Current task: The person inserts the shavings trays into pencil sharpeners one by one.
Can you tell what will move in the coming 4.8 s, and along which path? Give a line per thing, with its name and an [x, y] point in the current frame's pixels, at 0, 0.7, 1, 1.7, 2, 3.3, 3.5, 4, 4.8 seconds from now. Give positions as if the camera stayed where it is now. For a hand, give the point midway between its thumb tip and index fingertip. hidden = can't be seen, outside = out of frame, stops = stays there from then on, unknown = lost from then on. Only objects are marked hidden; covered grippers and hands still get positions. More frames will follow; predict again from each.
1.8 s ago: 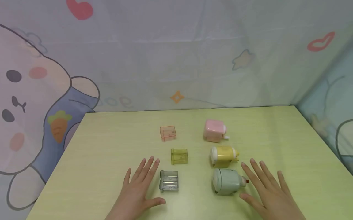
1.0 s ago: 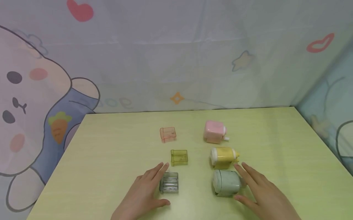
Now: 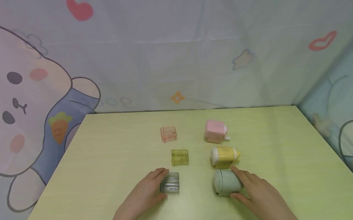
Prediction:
clear gray shavings tray: [171, 183] [172, 183] [173, 183] [173, 182] [176, 182] [184, 183] [185, 183] [186, 183] [189, 185]
green pencil sharpener: [228, 183] [227, 183] [227, 182] [227, 182] [226, 181] [214, 181] [212, 181] [209, 182] [207, 182]
left hand: [173, 177] [173, 178] [174, 178] [175, 177] [178, 177] [186, 178] [186, 178] unknown
right hand: [231, 175] [231, 176] [231, 175] [231, 175] [230, 174] [220, 173] [218, 173] [216, 174] [213, 175]

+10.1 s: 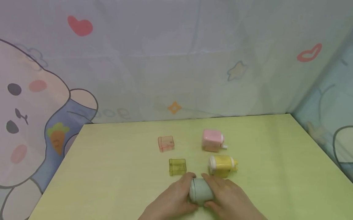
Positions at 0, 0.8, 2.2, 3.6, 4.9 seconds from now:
left hand: [200, 186] [194, 181] [181, 163] [181, 159] [182, 163]
right hand: [207, 182] [207, 176] [216, 158] [223, 157] [222, 157]

